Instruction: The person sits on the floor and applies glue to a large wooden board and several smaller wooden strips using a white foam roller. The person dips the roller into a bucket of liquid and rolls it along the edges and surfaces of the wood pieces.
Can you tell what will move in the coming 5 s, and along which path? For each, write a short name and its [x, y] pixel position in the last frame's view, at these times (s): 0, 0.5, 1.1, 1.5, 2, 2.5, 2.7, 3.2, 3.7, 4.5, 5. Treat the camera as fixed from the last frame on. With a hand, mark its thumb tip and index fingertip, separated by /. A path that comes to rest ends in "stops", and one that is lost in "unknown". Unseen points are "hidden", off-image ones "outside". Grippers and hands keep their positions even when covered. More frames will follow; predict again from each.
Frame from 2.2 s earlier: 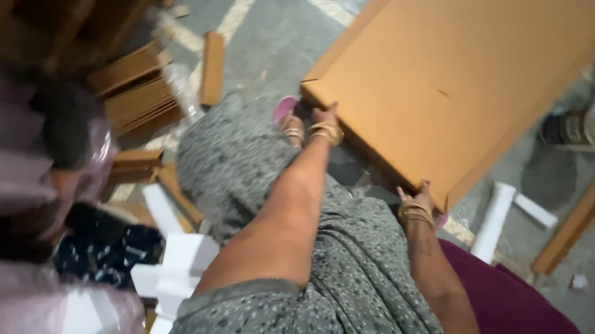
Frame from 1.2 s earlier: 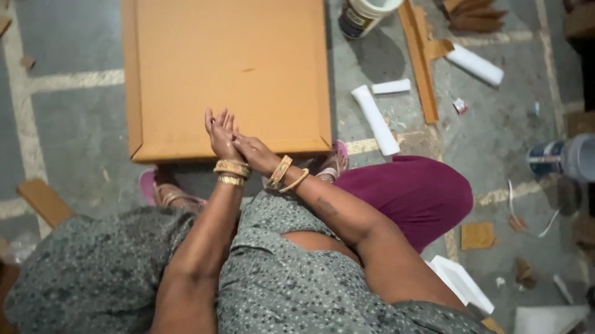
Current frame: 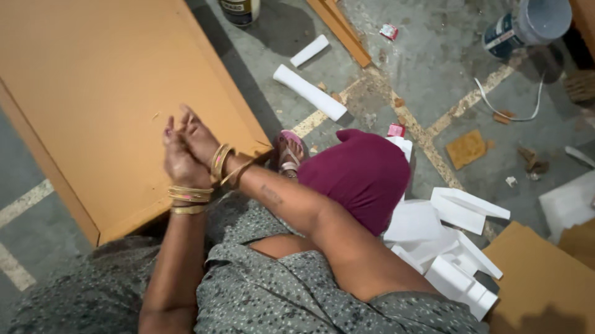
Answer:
short white foam applicator: [310, 50] [310, 50] [310, 50] [310, 50] [310, 50] [310, 50] [310, 50] [310, 50] [310, 50] [335, 92] [347, 15]
brown angled edge strip: [340, 31] [340, 31] [340, 31] [326, 11] [334, 4] [337, 18] [343, 32] [363, 57] [286, 93] [273, 54] [263, 57]
left hand: [171, 135]/[176, 118] [127, 153]/[118, 135] [227, 146]/[243, 137] [212, 161]/[212, 160] [222, 152]/[224, 153] [228, 147]/[235, 154] [233, 148]/[237, 163] [240, 143]/[244, 157] [257, 107]/[261, 103] [221, 94]/[227, 95] [205, 109]/[210, 111]
right hand: [172, 131]/[179, 106] [156, 167]/[135, 152] [270, 86]/[266, 82] [334, 56]/[343, 42] [345, 44]/[351, 31] [356, 65]/[359, 56] [368, 84]/[370, 81] [386, 87]/[385, 82] [317, 103]/[301, 99] [340, 104]/[348, 102] [359, 27]/[373, 10]

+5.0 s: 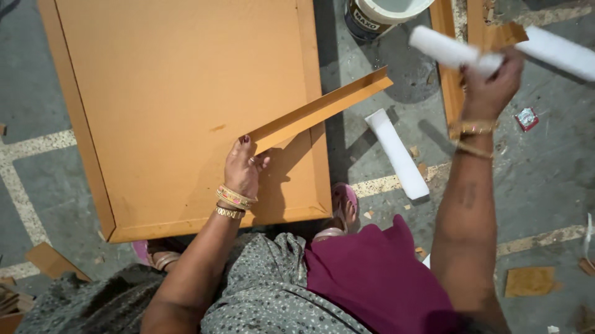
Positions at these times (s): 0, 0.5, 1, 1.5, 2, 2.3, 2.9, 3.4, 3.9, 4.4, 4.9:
short white foam applicator: [454, 52] [437, 18] outside [440, 1] [425, 28] [398, 67] [387, 82] [343, 128] [436, 92] [401, 101] [382, 108]
brown angled edge strip: [318, 109] [321, 105] [326, 99] [330, 92] [322, 92] [319, 100] [332, 107] [344, 110] [343, 115] [337, 117] [335, 121]
left hand: [246, 138]/[253, 138] [243, 137]/[248, 130] [242, 131]/[249, 123] [250, 122]/[255, 116] [248, 122]/[254, 119] [248, 122]/[254, 122] [258, 125]/[265, 125] [262, 129]/[268, 129] [263, 129]/[269, 131] [280, 125]/[287, 121] [292, 127]/[299, 125]
right hand: [466, 67]/[495, 50] outside outside [468, 11]/[461, 10] [449, 37]/[451, 28] [420, 73]/[429, 54] [385, 92]/[415, 62] [340, 128]/[345, 121] [427, 91]/[443, 89] [391, 100]/[401, 96] [374, 110]/[381, 105]

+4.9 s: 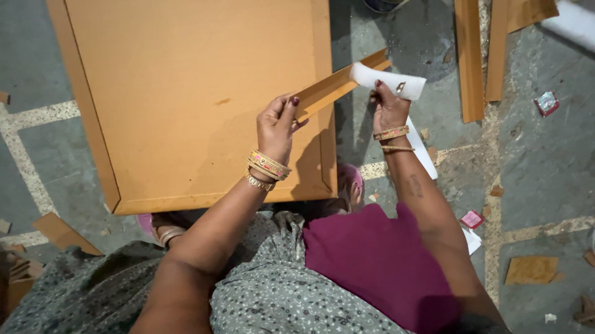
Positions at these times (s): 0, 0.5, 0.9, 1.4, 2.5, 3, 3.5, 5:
short white foam applicator: [388, 82] [374, 95] [359, 110] [348, 126] [335, 108] [356, 95] [369, 82] [354, 91]
brown angled edge strip: [337, 85] [340, 88] [343, 87] [351, 89] [364, 90] [352, 95] [349, 89] [344, 88]
left hand: [293, 99]/[301, 97] [290, 101]/[306, 106] [293, 101]/[306, 106] [296, 106]/[306, 105] [301, 111]/[308, 113] [298, 114]/[303, 119] [293, 111]/[300, 112] [279, 115]/[287, 119]
right hand: [379, 83]/[386, 78] [364, 100]/[373, 94] [348, 117]/[359, 102] [332, 128]/[334, 116] [320, 125]/[329, 107] [350, 99]/[356, 86] [359, 84]/[364, 73] [342, 92]/[349, 83]

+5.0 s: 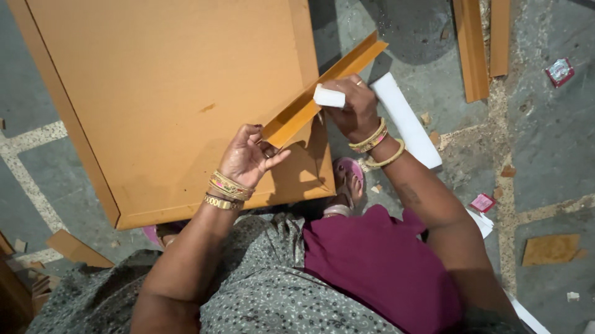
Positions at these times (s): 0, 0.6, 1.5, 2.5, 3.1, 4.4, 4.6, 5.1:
short white foam applicator: [330, 96] [357, 73] [318, 112] [388, 59] [419, 46] [378, 79] [335, 108] [356, 93]
brown angled edge strip: [322, 92] [316, 93] [333, 84] [325, 93] [328, 97] [330, 110] [336, 102] [339, 98]
left hand: [256, 126]/[266, 129] [247, 124]/[260, 115] [286, 140]/[266, 113] [274, 143]/[259, 123] [270, 146]/[255, 126] [283, 159]/[271, 138] [284, 160]/[271, 138] [274, 155]/[258, 133]
right hand: [318, 98]/[324, 88] [345, 75]/[352, 68] [301, 126]/[309, 109] [382, 59]/[389, 52] [408, 49]/[416, 45] [357, 96]/[366, 86] [319, 128]/[327, 111] [345, 103]/[349, 91]

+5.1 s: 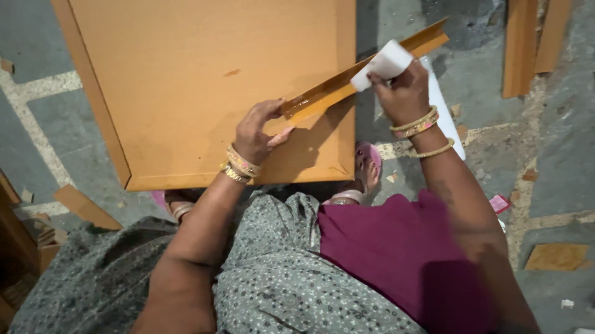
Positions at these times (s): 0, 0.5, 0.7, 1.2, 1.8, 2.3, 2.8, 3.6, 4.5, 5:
short white foam applicator: [382, 65] [534, 30] [529, 18] [495, 12] outside outside outside outside [490, 10] outside
brown angled edge strip: [361, 73] [284, 66] [282, 64] [295, 48] [313, 26] stops
brown angled edge strip: [520, 46] [520, 46] [520, 46] outside outside outside outside hidden outside outside
left hand: [292, 126]/[279, 101] [193, 108]/[177, 83] [182, 103]/[162, 79] [224, 61]/[218, 42] [245, 40]/[244, 19] [245, 38]/[243, 18] [248, 35]/[248, 13] [322, 15]/outside [297, 57]/outside [305, 61]/[272, 10]
right hand: [370, 75]/[376, 62] [513, 21]/[516, 25] [506, 16]/[524, 16] [481, 15]/[497, 6] outside outside outside outside [456, 29]/[459, 15] outside

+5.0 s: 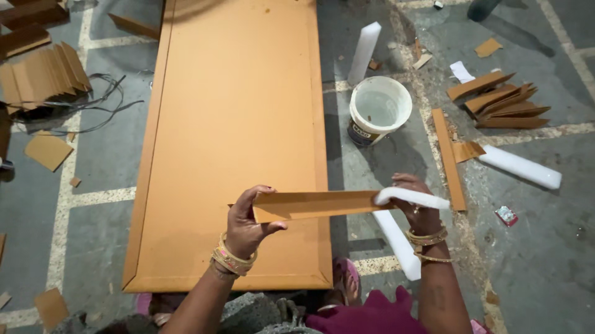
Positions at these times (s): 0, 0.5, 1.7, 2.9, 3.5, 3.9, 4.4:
short white foam applicator: [412, 197] [406, 190] [419, 184] [409, 118] [420, 126] [398, 146] [421, 175]
brown angled edge strip: [324, 204] [335, 189] [330, 188] [318, 168] [311, 161] [312, 164] [355, 177]
left hand: [283, 227]/[269, 191] [305, 213]/[286, 186] [299, 206]/[282, 182] [278, 193]/[259, 168] [273, 185]/[255, 164] [281, 185]/[262, 164] [331, 198]/[315, 175]
right hand: [390, 200]/[395, 189] [393, 186]/[398, 179] [407, 183]/[420, 180] [407, 125]/[413, 119] [426, 129]/[428, 129] [404, 154]/[410, 145] [416, 180]/[425, 170]

